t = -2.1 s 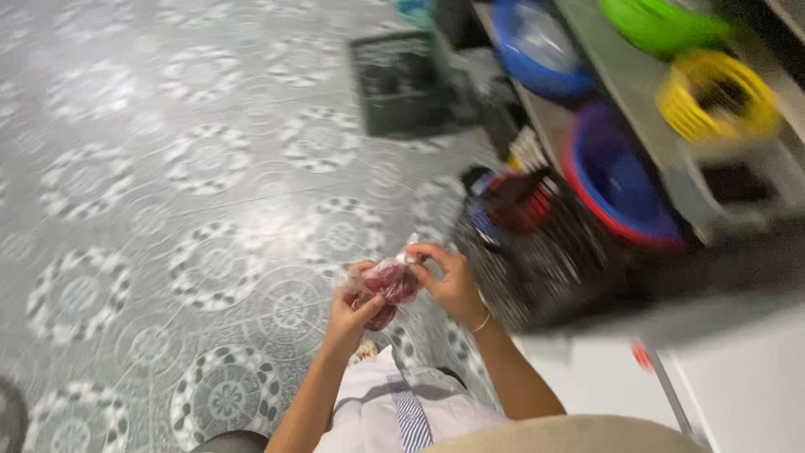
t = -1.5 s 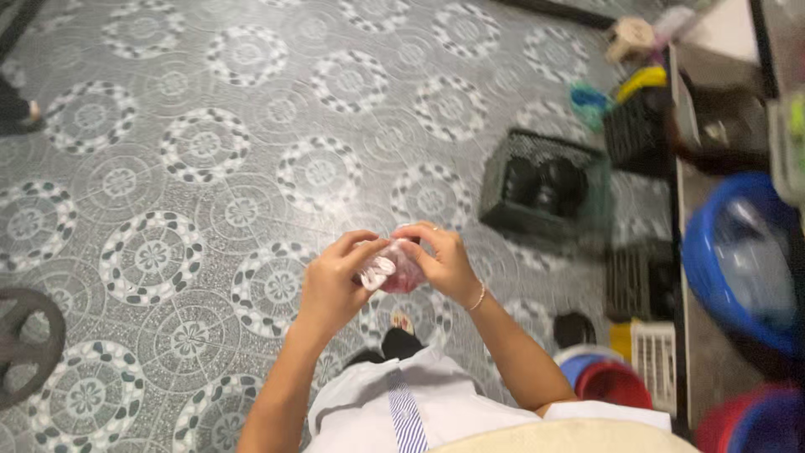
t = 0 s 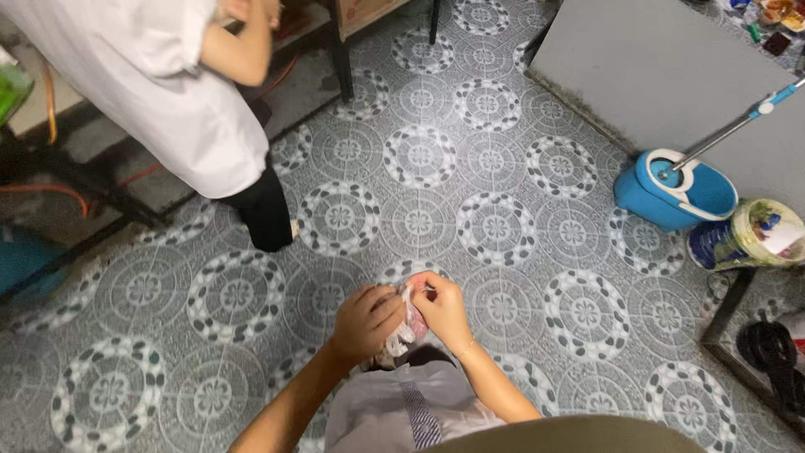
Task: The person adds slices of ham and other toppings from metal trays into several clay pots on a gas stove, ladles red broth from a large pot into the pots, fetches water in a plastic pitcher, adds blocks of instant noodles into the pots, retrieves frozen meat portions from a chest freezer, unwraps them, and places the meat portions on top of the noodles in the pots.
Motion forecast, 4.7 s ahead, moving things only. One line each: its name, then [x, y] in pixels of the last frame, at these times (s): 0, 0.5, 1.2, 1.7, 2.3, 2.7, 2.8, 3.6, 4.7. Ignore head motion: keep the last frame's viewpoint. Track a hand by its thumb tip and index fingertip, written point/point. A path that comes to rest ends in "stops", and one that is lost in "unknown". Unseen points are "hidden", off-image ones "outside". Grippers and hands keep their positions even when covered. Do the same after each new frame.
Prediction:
clear plastic meat bag: [405, 321] [368, 179] [258, 41] outside outside outside outside outside [272, 6]
small knotted bag of meat: [392, 342] [363, 186] [249, 41] [182, 26] stops
left hand: [396, 319]/[400, 308] [358, 164]/[359, 150] [240, 7]/outside [179, 16]/[178, 21] outside outside outside outside [254, 11]/[253, 11]
right hand: [412, 292]/[410, 287] [375, 161]/[373, 160] [271, 63]/[265, 57] outside outside outside outside outside outside

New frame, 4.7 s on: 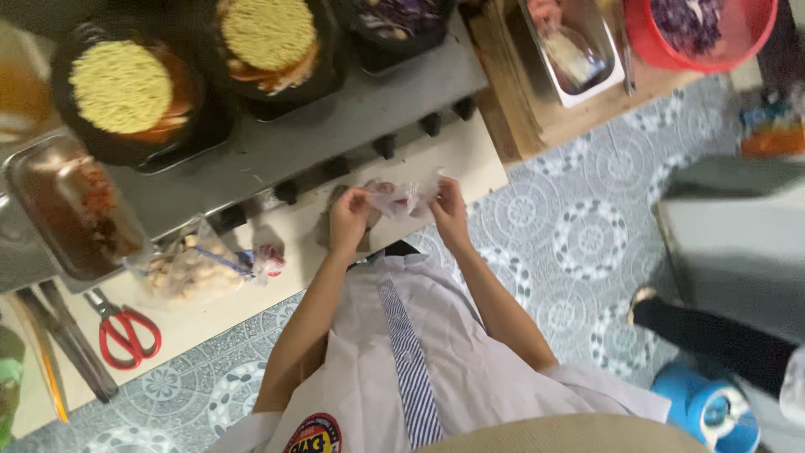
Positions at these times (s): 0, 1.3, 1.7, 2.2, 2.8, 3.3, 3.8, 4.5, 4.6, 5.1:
clear plastic meat bag: [401, 200] [405, 215] [407, 223] [390, 211] [395, 206] [380, 204] [395, 238] [380, 239] [376, 236] [376, 222]
red meat portion: hidden hidden hidden [388, 211] [401, 195] [407, 178] [379, 218] [362, 203] [349, 189] [358, 191]
left hand: [370, 197]/[368, 191] [396, 179]/[400, 189] [419, 202]/[426, 183] [373, 202]/[391, 169] [365, 240]/[370, 212] [369, 252]/[370, 249] [382, 249]/[386, 195] [375, 218]/[382, 188] [372, 206]/[378, 176] [372, 202]/[380, 175]
right hand: [428, 199]/[434, 180] [407, 220]/[417, 196] [386, 227]/[388, 202] [407, 221]/[388, 195] [416, 219]/[402, 178] [421, 200]/[400, 164] [400, 225]/[377, 185] [390, 208]/[378, 183] [389, 206]/[376, 176] [381, 194]/[370, 168]

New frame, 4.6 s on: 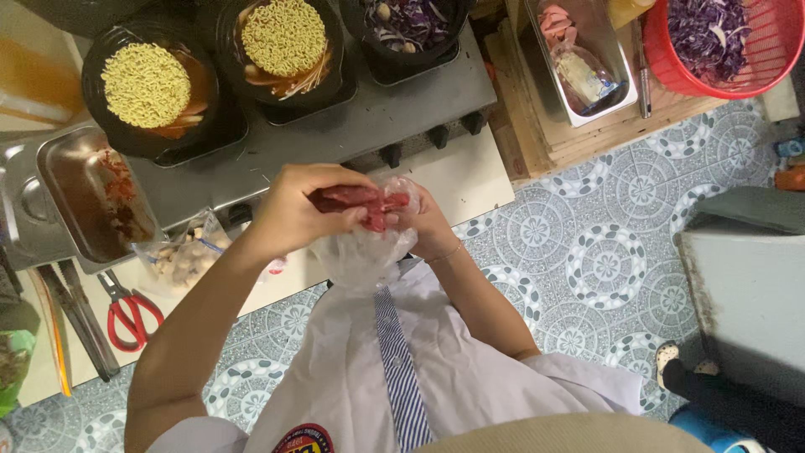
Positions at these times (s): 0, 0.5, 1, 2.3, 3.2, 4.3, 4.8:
clear plastic meat bag: [375, 247] [375, 228] [362, 188] [224, 158] [284, 232] [416, 205] [407, 203]
small knotted bag of meat: [275, 266] [275, 266] [275, 266] [275, 266] [275, 266] [285, 257] [312, 247]
red meat portion: [346, 199] [356, 201] [272, 52] [273, 34] stops
red meat portion: [394, 203] [395, 191] [384, 177] [232, 209] hidden [118, 93] [118, 93]
left hand: [368, 217]/[377, 188] [369, 212]/[380, 187] [296, 72]/[291, 44] [250, 223]/[235, 186] [189, 63]/[164, 58] [292, 264]/[280, 243] [314, 245]/[313, 241]
right hand: [389, 218]/[380, 188] [382, 206]/[375, 179] [382, 194]/[381, 178] [301, 204]/[278, 190] [348, 239]/[340, 191] [417, 205]/[419, 193] [320, 257]/[309, 224]

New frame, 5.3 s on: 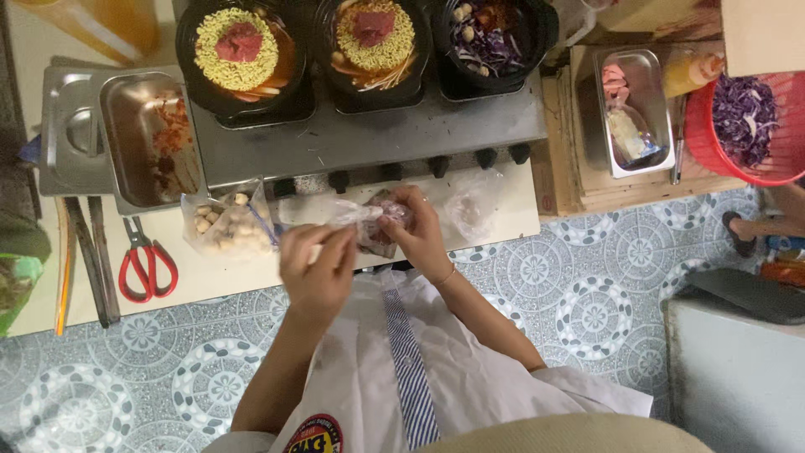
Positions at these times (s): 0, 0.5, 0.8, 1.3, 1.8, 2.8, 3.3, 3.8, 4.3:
small knotted bag of meat: [381, 219] [388, 227] [370, 210] [370, 215] [366, 216] [370, 199] [377, 195] [376, 208] [372, 208]
left hand: [355, 230]/[344, 219] [362, 227]/[365, 211] [354, 220]/[349, 204] [376, 229]/[366, 207] [367, 216]/[353, 193] [365, 200]/[354, 189] [367, 201]/[348, 190] [372, 219]/[377, 196] [382, 213]/[376, 207]
right hand: [380, 219]/[386, 199] [387, 227]/[387, 205] [384, 224]/[388, 207] [372, 239]/[377, 219] [371, 234]/[375, 210] [374, 217]/[377, 202] [375, 211]/[378, 196] [393, 204]/[394, 196] [391, 205]/[388, 190]

